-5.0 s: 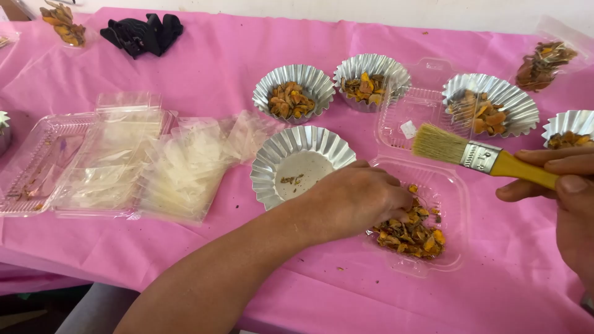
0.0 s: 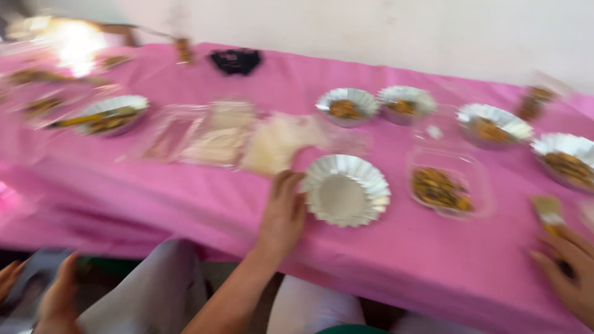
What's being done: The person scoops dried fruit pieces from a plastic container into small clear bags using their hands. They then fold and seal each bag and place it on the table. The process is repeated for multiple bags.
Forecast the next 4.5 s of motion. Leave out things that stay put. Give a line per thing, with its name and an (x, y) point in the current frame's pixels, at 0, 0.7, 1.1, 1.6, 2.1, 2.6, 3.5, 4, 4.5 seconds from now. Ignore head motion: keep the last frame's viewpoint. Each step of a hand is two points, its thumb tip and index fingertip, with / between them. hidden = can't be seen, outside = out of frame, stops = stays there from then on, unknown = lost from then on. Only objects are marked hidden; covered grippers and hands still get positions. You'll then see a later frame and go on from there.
yellow-handled paintbrush: (555, 232) (543, 239) stops
empty fluted metal tin: (343, 190) (351, 188) (361, 187) (356, 187) (332, 157) stops
small clear zip bag: hidden hidden outside outside outside (487, 94) (435, 106) (444, 143) (441, 132)
left hand: (301, 198)/(303, 175) (318, 204)/(305, 179) (326, 192)/(313, 165) (334, 215)/(339, 216) (390, 194)/(385, 163) (447, 112)/(455, 81) (389, 101)/(404, 91) (393, 135)/(423, 126) (447, 184)/(449, 111)
right hand: (535, 259)/(538, 234) (540, 290)/(549, 233) outside outside outside (508, 125)/(522, 101) (420, 181)/(411, 177) (469, 139)/(463, 136) (455, 139)/(450, 135)

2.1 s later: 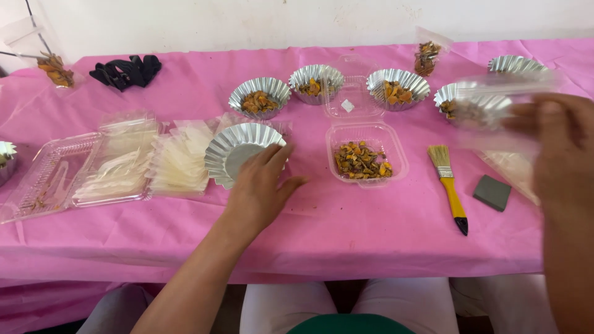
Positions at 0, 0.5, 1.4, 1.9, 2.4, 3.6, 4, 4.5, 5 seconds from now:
small clear zip bag: (501, 111) (364, 61) (314, 85) (339, 118) (339, 106) (338, 90) (346, 104) (355, 104) (356, 110)
left hand: (305, 180)/(293, 150) (336, 86)/(335, 53) (270, 89)/(281, 75) (291, 121)/(317, 105) (358, 155)/(338, 85) (382, 137)/(370, 60) (362, 131)/(363, 73) (355, 138)/(353, 78) (353, 142)/(354, 80)
right hand: (550, 106)/(531, 102) (387, 88)/(393, 62) (338, 156)/(329, 155) (359, 110)/(354, 107) (352, 111)/(349, 107) (357, 100)/(350, 91) (363, 114)/(355, 96) (352, 118)/(346, 113) (357, 110)/(351, 105)

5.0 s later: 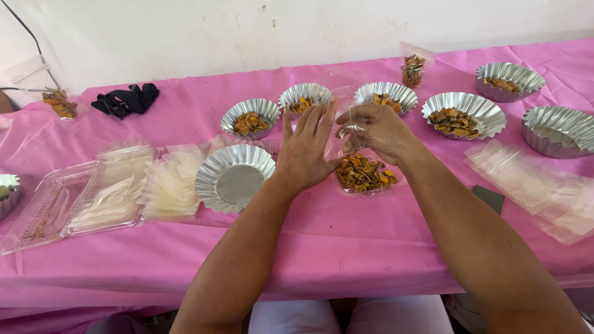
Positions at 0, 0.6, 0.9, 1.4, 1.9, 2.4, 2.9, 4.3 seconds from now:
small clear zip bag: (342, 128) (341, 136) (332, 136) (325, 135) (326, 136) (328, 136) (330, 137) (331, 142)
pinch of dried fruit pieces: hidden hidden hidden (353, 144) (344, 132) (342, 138) (332, 148) (331, 151)
left hand: (342, 159)/(336, 100) (339, 163)/(338, 112) (330, 161)/(326, 113) (325, 162)/(318, 113) (329, 164)/(319, 114) (332, 163)/(318, 113) (337, 164)/(322, 112) (341, 165)/(327, 113)
right hand: (343, 128)/(337, 123) (340, 141)/(331, 137) (360, 162)/(348, 148) (358, 153)/(350, 140) (346, 134)/(335, 126) (347, 131)/(339, 123) (342, 136)/(337, 131) (349, 138)/(335, 139)

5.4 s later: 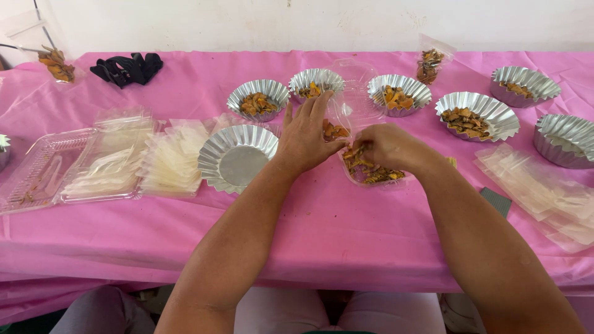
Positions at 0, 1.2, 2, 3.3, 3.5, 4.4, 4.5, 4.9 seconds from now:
small clear zip bag: (336, 121) (345, 127) (345, 127) (346, 126) (346, 131) (345, 131) (346, 128) (341, 120)
pinch of dried fruit pieces: (334, 131) (342, 137) (343, 135) (346, 133) (346, 134) (345, 139) (346, 136) (339, 129)
left hand: (346, 146)/(331, 90) (353, 155)/(341, 99) (353, 151)/(339, 97) (365, 144)/(343, 90) (363, 155)/(350, 99) (365, 148)/(343, 88) (368, 149)/(339, 87) (359, 144)/(333, 88)
right hand: (365, 158)/(355, 152) (365, 110)/(365, 96) (360, 128)/(355, 114) (353, 121)/(350, 121) (346, 142)/(345, 135) (355, 114)/(353, 141) (356, 111)/(358, 137) (350, 115)/(347, 118)

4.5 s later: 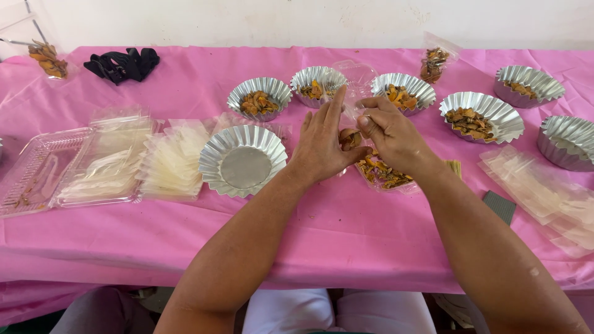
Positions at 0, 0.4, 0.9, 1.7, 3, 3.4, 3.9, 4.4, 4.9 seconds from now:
yellow-handled paintbrush: (455, 170) (455, 170) (455, 170) (448, 213) (439, 188) stops
small clear zip bag: (351, 130) (345, 122) (332, 101) (320, 92) (335, 108) (332, 110) (336, 121) (340, 126) (344, 132)
clear clamshell container of dried fruit: (387, 167) (387, 167) (375, 161) (344, 176) stops
pinch of dried fruit pieces: (350, 138) (343, 132) (332, 111) (321, 101) (334, 119) (328, 120) (330, 130) (333, 136) (337, 142)
small clump of dried fruit pieces: hidden hidden hidden hidden hidden (370, 151) (374, 105) (364, 115) (370, 121)
left hand: (372, 151)/(343, 87) (363, 146)/(337, 88) (342, 121)/(317, 78) (329, 113)/(299, 65) (344, 129)/(327, 71) (333, 131)/(325, 75) (330, 139)/(328, 90) (333, 146)/(333, 96) (342, 154)/(338, 103)
right hand: (361, 114)/(363, 139) (355, 118)/(351, 120) (380, 197)/(375, 183) (431, 202)/(424, 189) (369, 186)/(352, 171) (368, 158)/(359, 139) (368, 110)/(374, 85) (355, 117)/(357, 94) (361, 116)/(360, 100)

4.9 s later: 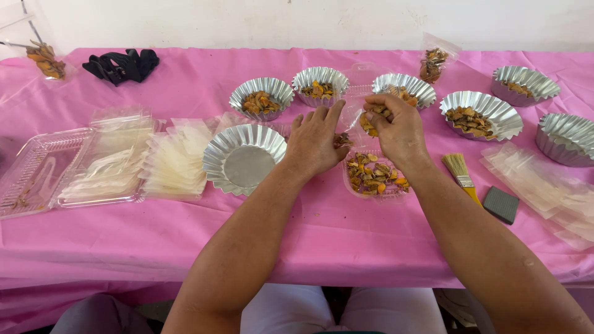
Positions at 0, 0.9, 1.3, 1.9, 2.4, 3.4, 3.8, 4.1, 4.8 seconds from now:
small clear zip bag: (348, 130) (354, 135) (363, 138) (367, 140) (363, 141) (352, 130) stops
pinch of dried fruit pieces: (342, 140) (348, 145) (354, 148) hidden hidden hidden hidden hidden hidden
orange dried fruit slice: hidden hidden hidden hidden hidden (386, 129) (363, 134) (356, 129) (348, 132)
left hand: (346, 152)/(342, 101) (354, 158)/(352, 106) (363, 161)/(362, 105) (372, 159)/(374, 105) (365, 154)/(367, 104) (359, 148)/(353, 90) (357, 154)/(354, 91) (357, 151)/(351, 86) (361, 145)/(348, 80)
right hand: (366, 114)/(364, 98) (370, 126)/(364, 118) (365, 134)/(362, 129) (369, 131)/(369, 130) (372, 131)/(368, 132) (396, 131)/(389, 126) (369, 130)/(366, 128) (361, 126)/(359, 120) (360, 124)/(352, 126)

